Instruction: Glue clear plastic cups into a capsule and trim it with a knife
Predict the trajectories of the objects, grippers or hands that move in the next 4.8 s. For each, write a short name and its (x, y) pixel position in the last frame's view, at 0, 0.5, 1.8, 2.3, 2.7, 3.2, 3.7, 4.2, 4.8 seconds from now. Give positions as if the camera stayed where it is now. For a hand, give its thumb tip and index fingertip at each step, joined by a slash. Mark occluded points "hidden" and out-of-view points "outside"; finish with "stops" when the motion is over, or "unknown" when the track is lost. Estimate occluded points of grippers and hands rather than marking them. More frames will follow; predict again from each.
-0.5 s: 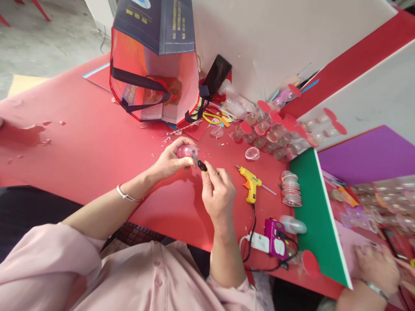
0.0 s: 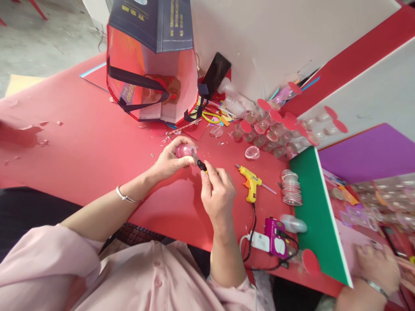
left hand: (196, 160)/(192, 148) (197, 160)/(193, 149) (195, 157)/(186, 142) (192, 159)/(191, 140) (193, 158)/(192, 139) (193, 161)/(192, 142) stops
right hand: (205, 173)/(204, 162) (205, 173)/(205, 162) (211, 171)/(205, 169) (210, 170)/(201, 179) (210, 171)/(204, 171) (204, 174)/(204, 162) (203, 174)/(204, 162) (202, 175)/(203, 162) (202, 177)/(200, 158)

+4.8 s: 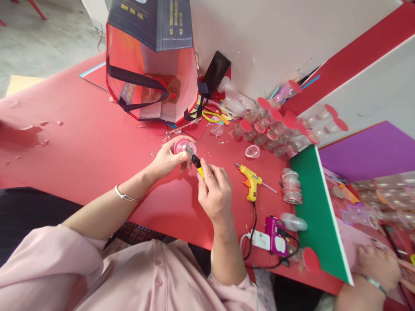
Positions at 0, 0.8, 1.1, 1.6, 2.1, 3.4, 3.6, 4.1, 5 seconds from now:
small clear plastic cup with red base: (185, 149) (184, 147) (184, 148) (183, 146) (181, 146) (179, 140) stops
yellow and black utility knife: (200, 168) (200, 168) (199, 169) (200, 167) (197, 163) (195, 153) (194, 153) stops
left hand: (191, 153)/(193, 144) (192, 153)/(193, 142) (189, 153)/(193, 142) (192, 153)/(193, 142) (188, 149)/(190, 140) (187, 143)/(184, 132) (186, 143)/(183, 130) (189, 142)/(185, 131) (190, 148)/(184, 133)
right hand: (202, 176)/(200, 157) (201, 176)/(201, 157) (201, 177)/(200, 158) (202, 175)/(202, 156) (199, 172)/(198, 156) (195, 158)/(194, 147) (195, 157)/(194, 146) (194, 155)/(194, 145) (194, 154)/(193, 142)

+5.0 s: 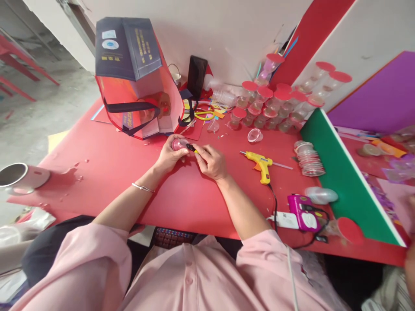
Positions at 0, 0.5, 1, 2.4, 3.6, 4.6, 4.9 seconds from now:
left hand: (189, 151)/(182, 139) (186, 149)/(178, 140) (186, 148)/(178, 142) (185, 147)/(178, 142) (186, 148)/(178, 143) (185, 147)/(178, 143) (184, 144)/(175, 142)

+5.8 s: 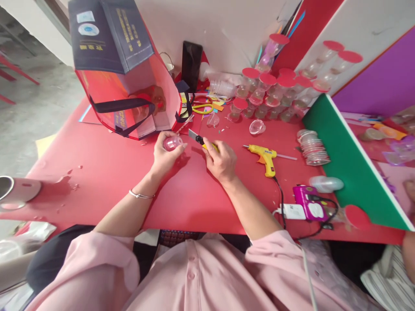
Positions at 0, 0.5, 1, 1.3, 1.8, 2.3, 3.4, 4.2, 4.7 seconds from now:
small clear plastic cup with red base: (172, 143) (176, 146) (179, 149) (178, 151) (178, 148) (182, 148) (201, 165) (160, 152) (173, 149)
yellow and black utility knife: (204, 144) (211, 139) (216, 140) (230, 138) (228, 139) (226, 141) (212, 147) (178, 137) (191, 135)
left hand: (187, 145)/(177, 140) (170, 134)/(176, 137) (174, 135)/(184, 142) (173, 138)/(185, 146) (173, 135)/(187, 149) (178, 134)/(186, 142) (200, 148)/(215, 159) (151, 132)/(178, 139) (160, 124)/(187, 133)
right hand: (206, 151)/(203, 138) (212, 147)/(212, 133) (215, 145)/(216, 131) (228, 144)/(232, 127) (221, 144)/(234, 129) (221, 144)/(231, 128) (217, 160)/(217, 140) (199, 136)/(198, 133) (196, 137)/(192, 138)

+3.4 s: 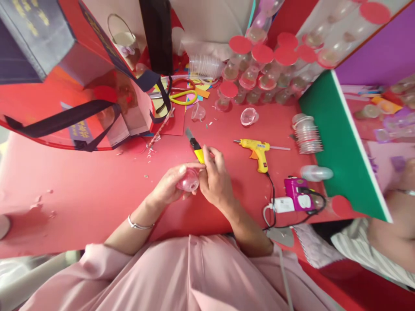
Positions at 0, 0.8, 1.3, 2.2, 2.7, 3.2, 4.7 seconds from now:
small clear plastic cup with red base: (188, 181) (133, 183) (148, 177) (181, 152) (176, 145) (178, 148) (182, 147)
yellow and black utility knife: (199, 153) (152, 160) (169, 154) (204, 143) (213, 159) (204, 158) (207, 156)
left hand: (184, 163)/(203, 168) (113, 164)/(153, 159) (123, 152)/(164, 152) (172, 134)/(194, 137) (158, 133)/(181, 138) (188, 157)/(184, 142) (193, 155)/(184, 137)
right hand: (206, 168)/(204, 145) (182, 140)/(181, 135) (179, 145)/(175, 144) (204, 158)/(211, 136) (211, 168)/(213, 151) (208, 166)/(207, 150) (210, 164)/(209, 150)

